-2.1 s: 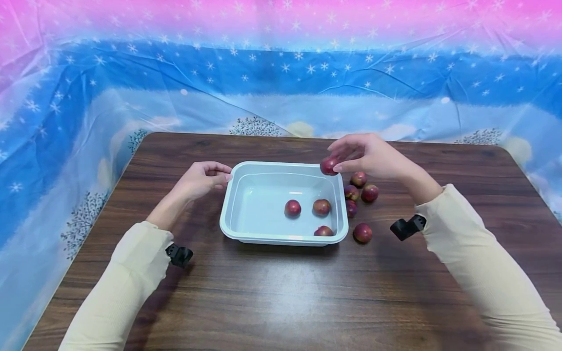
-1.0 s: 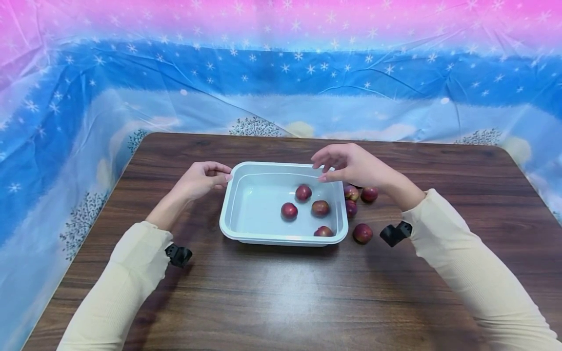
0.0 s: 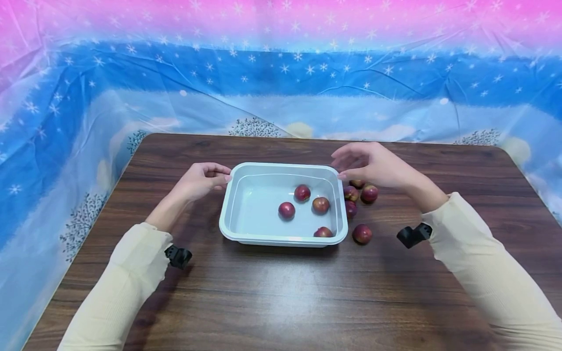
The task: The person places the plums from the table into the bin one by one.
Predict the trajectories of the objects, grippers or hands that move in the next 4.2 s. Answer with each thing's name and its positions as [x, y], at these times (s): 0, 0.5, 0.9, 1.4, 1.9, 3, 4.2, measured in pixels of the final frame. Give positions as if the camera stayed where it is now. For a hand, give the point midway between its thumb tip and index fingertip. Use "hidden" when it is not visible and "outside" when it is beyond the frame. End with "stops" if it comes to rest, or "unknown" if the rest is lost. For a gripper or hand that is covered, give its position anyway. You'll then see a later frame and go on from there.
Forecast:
right hand: [327, 168] [342, 169] [353, 170] [361, 170] [366, 176] [363, 187] [361, 187]

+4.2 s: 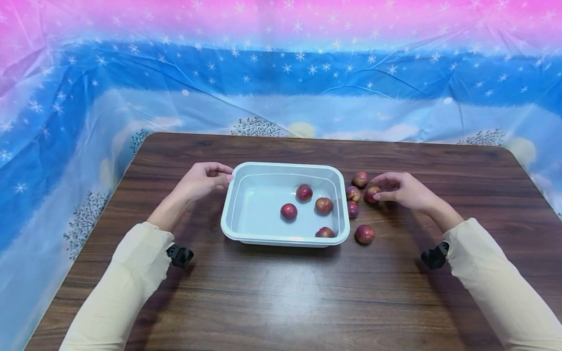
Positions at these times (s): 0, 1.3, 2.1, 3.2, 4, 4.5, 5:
red and yellow plum: [372, 194] [376, 174] [367, 167] [340, 170] [323, 189] [249, 227] [249, 227]
right hand: [363, 189] [367, 170] [358, 161] [333, 165] [318, 184] [321, 183] [330, 180]

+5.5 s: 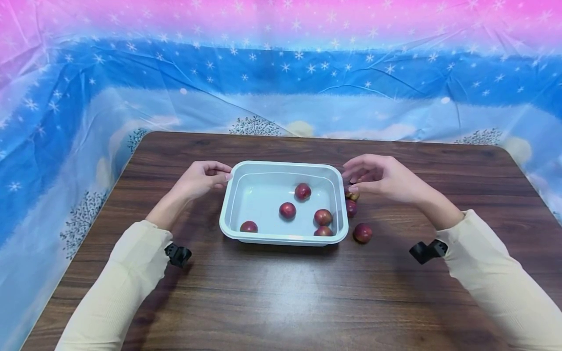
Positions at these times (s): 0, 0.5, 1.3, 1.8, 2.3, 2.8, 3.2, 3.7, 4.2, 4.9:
red and yellow plum: [362, 233] [362, 233] [362, 233] [362, 233] [362, 233] [363, 232] [365, 232] [370, 216] [368, 200] [354, 187]
right hand: [338, 179] [348, 187] [356, 209] [355, 218] [354, 223] [355, 223] [357, 221] [362, 207] [360, 192] [347, 179]

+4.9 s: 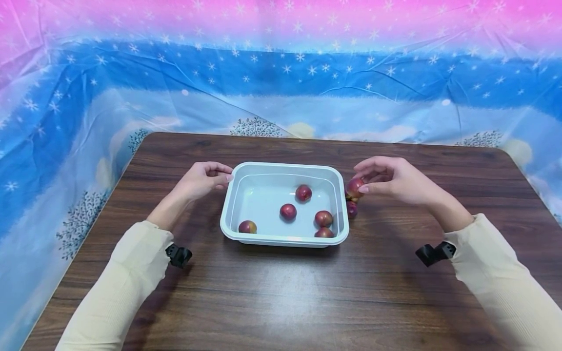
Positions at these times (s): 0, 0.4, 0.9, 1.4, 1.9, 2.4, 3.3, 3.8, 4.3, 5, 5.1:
red and yellow plum: [356, 188] [346, 183] [330, 187] [322, 190] [300, 210] stops
right hand: [348, 180] [338, 175] [325, 178] [317, 182] [315, 183] [322, 180] [351, 175] [361, 173] [360, 172] stops

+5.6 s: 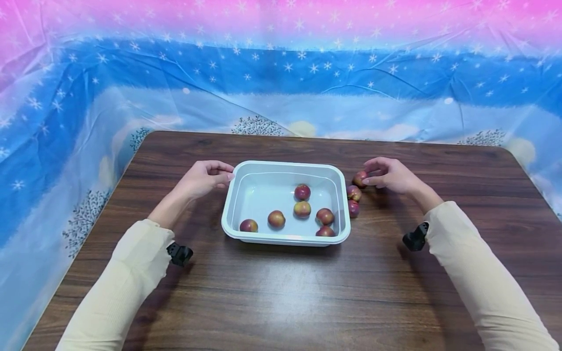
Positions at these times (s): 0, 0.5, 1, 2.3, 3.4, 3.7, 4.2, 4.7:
red and orange plum: [361, 179] [360, 180] [363, 181] [372, 165] [356, 160] [347, 165] [332, 175] [324, 186]
right hand: [355, 174] [354, 175] [357, 175] [365, 160] [350, 156] [341, 159] [328, 170] [321, 180]

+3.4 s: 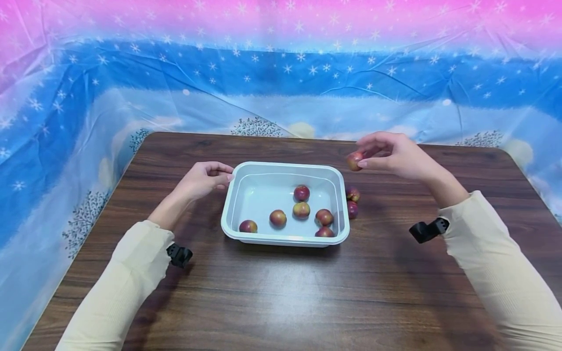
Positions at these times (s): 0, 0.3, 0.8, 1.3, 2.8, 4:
red and orange plum: [355, 161] [346, 166] [331, 176] [324, 187] [297, 223] [297, 223]
right hand: [349, 157] [340, 160] [327, 170] [320, 181] [335, 176] [351, 176]

